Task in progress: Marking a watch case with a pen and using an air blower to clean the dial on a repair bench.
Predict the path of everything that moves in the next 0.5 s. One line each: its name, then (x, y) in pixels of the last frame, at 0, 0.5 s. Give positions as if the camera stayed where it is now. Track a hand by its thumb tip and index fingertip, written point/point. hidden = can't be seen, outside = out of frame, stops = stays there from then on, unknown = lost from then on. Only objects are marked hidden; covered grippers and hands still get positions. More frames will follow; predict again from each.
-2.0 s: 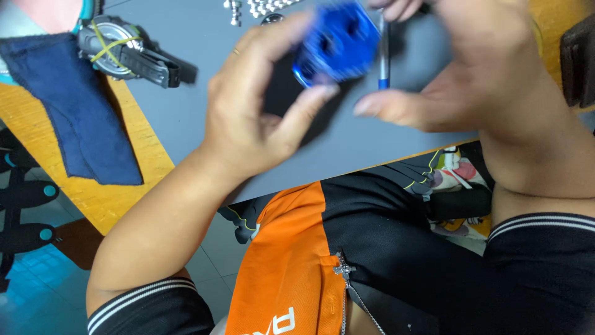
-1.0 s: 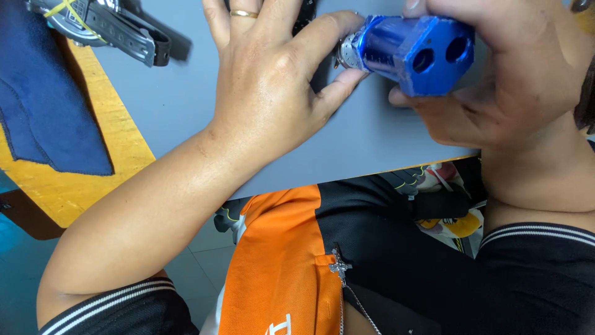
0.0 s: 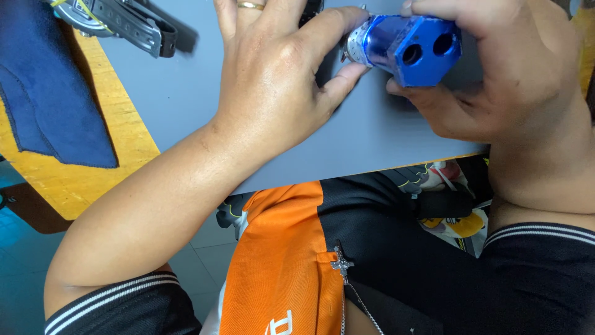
right hand: (390, 77)/(425, 4) (390, 77)/(415, 15)

